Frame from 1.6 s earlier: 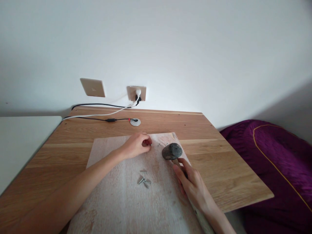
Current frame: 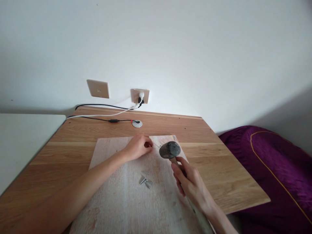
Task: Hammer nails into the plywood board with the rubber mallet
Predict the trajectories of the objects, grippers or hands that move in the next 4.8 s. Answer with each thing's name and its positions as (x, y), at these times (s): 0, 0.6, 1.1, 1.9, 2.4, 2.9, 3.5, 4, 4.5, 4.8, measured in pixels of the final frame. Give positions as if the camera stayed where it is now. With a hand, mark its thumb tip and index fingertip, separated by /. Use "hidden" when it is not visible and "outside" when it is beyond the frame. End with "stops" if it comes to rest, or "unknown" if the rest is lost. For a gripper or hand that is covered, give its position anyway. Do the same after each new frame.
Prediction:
rubber mallet: (174, 160) (166, 153) (168, 154) (168, 153) (165, 155) (167, 153) (165, 155) (173, 164) stops
left hand: (151, 148)/(152, 149) (151, 148)/(152, 150) (151, 148)/(153, 149) (150, 147)/(152, 149) (150, 147)/(152, 149) (150, 147)/(152, 149) (150, 147)/(153, 150) (148, 157)/(151, 152) (141, 166)/(142, 168) (142, 146)/(146, 145)
right hand: (172, 163)/(168, 163) (164, 156)/(162, 158) (165, 156)/(163, 158) (164, 157)/(162, 158) (165, 157)/(163, 159) (164, 155)/(162, 157) (163, 158)/(161, 160) (171, 168)/(169, 167) stops

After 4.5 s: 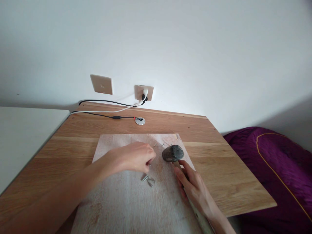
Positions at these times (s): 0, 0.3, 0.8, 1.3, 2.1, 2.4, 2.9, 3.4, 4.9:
rubber mallet: (176, 162) (176, 163) (176, 162) (176, 163) (166, 152) (162, 149) (162, 150) (161, 151) (158, 152)
left hand: (143, 164)/(145, 166) (145, 144)/(149, 143) (147, 144)/(151, 143) (148, 146)/(148, 145) (147, 145)/(150, 143) (145, 146)/(153, 139) (146, 145)/(153, 138) (145, 145)/(154, 137) (145, 144)/(153, 140)
right hand: (175, 167)/(171, 166) (174, 167)/(171, 166) (175, 167)/(172, 166) (175, 167)/(172, 166) (162, 155)/(160, 155) (159, 152)/(157, 154) (158, 154)/(157, 154) (158, 154)/(157, 156) (156, 155)/(155, 158)

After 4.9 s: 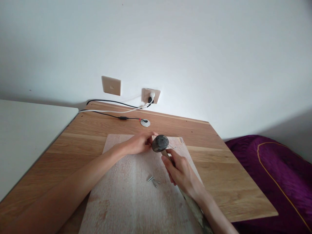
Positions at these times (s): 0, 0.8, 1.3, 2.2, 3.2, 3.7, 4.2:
rubber mallet: (165, 153) (168, 159) (173, 166) stops
small metal nail: (151, 179) (151, 179) (151, 179) (153, 157) (148, 144) stops
left hand: (151, 145)/(159, 143) (152, 148)/(161, 140) (152, 172)/(152, 165) (151, 161)/(157, 162) (144, 146)/(146, 149) (145, 146)/(147, 151) (147, 147)/(151, 142)
right hand: (163, 157)/(161, 159) (165, 163)/(163, 164) (171, 170)/(167, 170) stops

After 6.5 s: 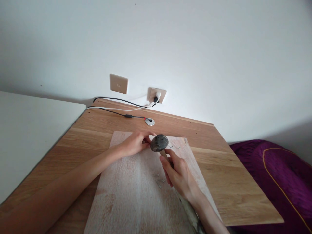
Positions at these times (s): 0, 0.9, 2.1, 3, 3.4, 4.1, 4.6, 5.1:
rubber mallet: (163, 153) (163, 155) (163, 155) (163, 155) (162, 155) (176, 165) stops
left hand: (147, 144)/(157, 139) (149, 145)/(157, 140) (147, 145)/(156, 141) (147, 145)/(157, 142) (148, 145)/(158, 141) (156, 150)/(161, 144) (158, 178)/(162, 177) (146, 145)/(151, 147)
right hand: (161, 157)/(158, 157) (160, 158)/(157, 158) (161, 158)/(159, 160) (161, 159)/(158, 160) (160, 159)/(158, 161) (174, 169)/(170, 169) stops

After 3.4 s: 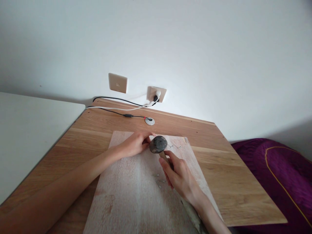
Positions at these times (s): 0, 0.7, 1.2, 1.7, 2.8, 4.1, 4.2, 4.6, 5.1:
rubber mallet: (162, 155) (176, 165) (177, 165) (177, 164) (177, 164) (157, 151) stops
small metal nail: hidden hidden hidden (149, 143) (144, 143) stops
left hand: (148, 144)/(157, 140) (156, 149)/(161, 144) (158, 178)/(162, 177) (146, 144)/(151, 147) (146, 145)/(147, 148) (141, 145)/(150, 140) stops
right hand: (160, 158)/(158, 160) (174, 169)/(171, 168) (175, 169)/(171, 168) (175, 168)/(171, 167) (175, 168)/(171, 169) (155, 155)/(153, 158) (155, 155)/(152, 158) (154, 155)/(152, 158) (153, 156)/(152, 160)

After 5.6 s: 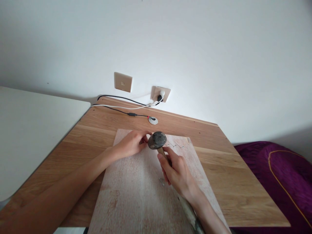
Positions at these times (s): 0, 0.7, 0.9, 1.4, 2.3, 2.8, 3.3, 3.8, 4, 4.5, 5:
rubber mallet: (161, 151) (159, 151) (161, 151) (167, 154) (183, 166) (183, 166) (183, 165) (183, 166) (183, 166) (181, 165) (166, 141)
small metal nail: hidden hidden hidden hidden hidden hidden (154, 158) (141, 141) stops
left hand: (144, 143)/(153, 139) (143, 143)/(154, 138) (144, 143)/(154, 138) (145, 143)/(152, 137) (165, 188)/(163, 192) (166, 188)/(162, 190) (152, 157)/(156, 160) (141, 142)/(142, 142) (140, 142)/(142, 143) (141, 142)/(142, 144) (140, 142)/(145, 135)
right hand: (158, 154)/(156, 158) (158, 155)/(156, 158) (158, 155)/(156, 158) (164, 157)/(162, 158) (178, 168)/(181, 177) (179, 167)/(180, 174) (179, 167)/(181, 175) (179, 168)/(181, 175) (179, 167)/(181, 175) (177, 164)/(179, 174) (159, 142)/(165, 153)

